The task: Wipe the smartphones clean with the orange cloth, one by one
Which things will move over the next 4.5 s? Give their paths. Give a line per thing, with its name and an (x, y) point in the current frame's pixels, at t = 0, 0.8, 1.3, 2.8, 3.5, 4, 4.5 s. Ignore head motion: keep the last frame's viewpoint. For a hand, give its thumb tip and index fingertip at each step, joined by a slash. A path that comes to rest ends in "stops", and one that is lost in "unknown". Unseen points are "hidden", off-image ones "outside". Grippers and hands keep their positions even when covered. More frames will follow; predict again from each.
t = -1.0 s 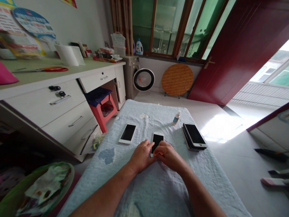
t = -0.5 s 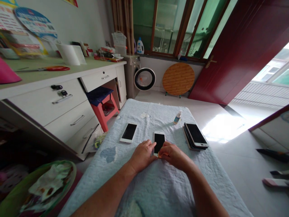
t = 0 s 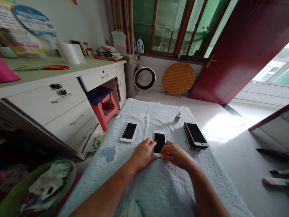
small orange cloth: (163, 155) (163, 136) (157, 154) (161, 140) (157, 146) (163, 133) (155, 145)
left hand: (156, 156)/(157, 143) (157, 156)/(157, 143) (157, 156)/(157, 144) (157, 157)/(157, 143) (156, 156)/(156, 146) (155, 156)/(158, 150) (158, 154)/(159, 154)
right hand: (166, 154)/(162, 157) (164, 137)/(161, 137) (157, 154)/(155, 156) (163, 141)/(160, 142) (159, 146)/(156, 148) (164, 132)/(162, 133) (158, 145)/(154, 146)

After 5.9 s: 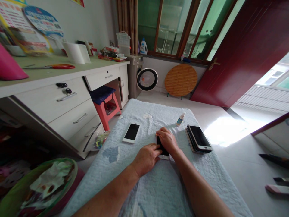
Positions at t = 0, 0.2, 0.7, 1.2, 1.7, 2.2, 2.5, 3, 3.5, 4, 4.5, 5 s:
small orange cloth: (158, 134) (158, 134) (167, 136) (158, 133) (163, 134) (168, 135) (159, 133) (159, 145) (163, 134) (160, 133) (166, 134) (163, 139)
right hand: (159, 134)/(156, 135) (159, 134)/(156, 135) (170, 136)/(167, 136) (160, 133)/(157, 134) (164, 133)/(161, 134) (168, 134)/(167, 135) (161, 134)/(157, 135) (161, 145)/(157, 147) (164, 133)/(162, 133) (161, 133)/(158, 133) (167, 134)/(164, 134) (165, 139)/(162, 139)

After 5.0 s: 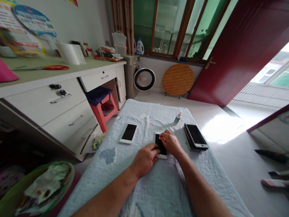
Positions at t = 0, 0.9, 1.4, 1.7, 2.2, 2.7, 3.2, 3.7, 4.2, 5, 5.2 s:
small orange cloth: (161, 138) (164, 136) (156, 145) (162, 136) (162, 141) (162, 138) (157, 141) (158, 153) (165, 153) (166, 146) (164, 137)
left hand: (159, 157)/(162, 153) (159, 157)/(161, 153) (162, 156)/(160, 151) (159, 155)/(157, 155) (159, 155)/(159, 155) (158, 155)/(158, 155) (158, 153)/(157, 139) (158, 155)/(159, 143) (157, 156)/(160, 147) stops
right hand: (162, 138)/(159, 139) (165, 137)/(163, 137) (157, 145)/(155, 146) (164, 136)/(161, 136) (163, 142)/(162, 142) (163, 137)/(161, 138) (159, 141)/(156, 143) (159, 154)/(157, 157) (168, 154)/(165, 157) (167, 146)/(166, 147) (164, 136)/(163, 137)

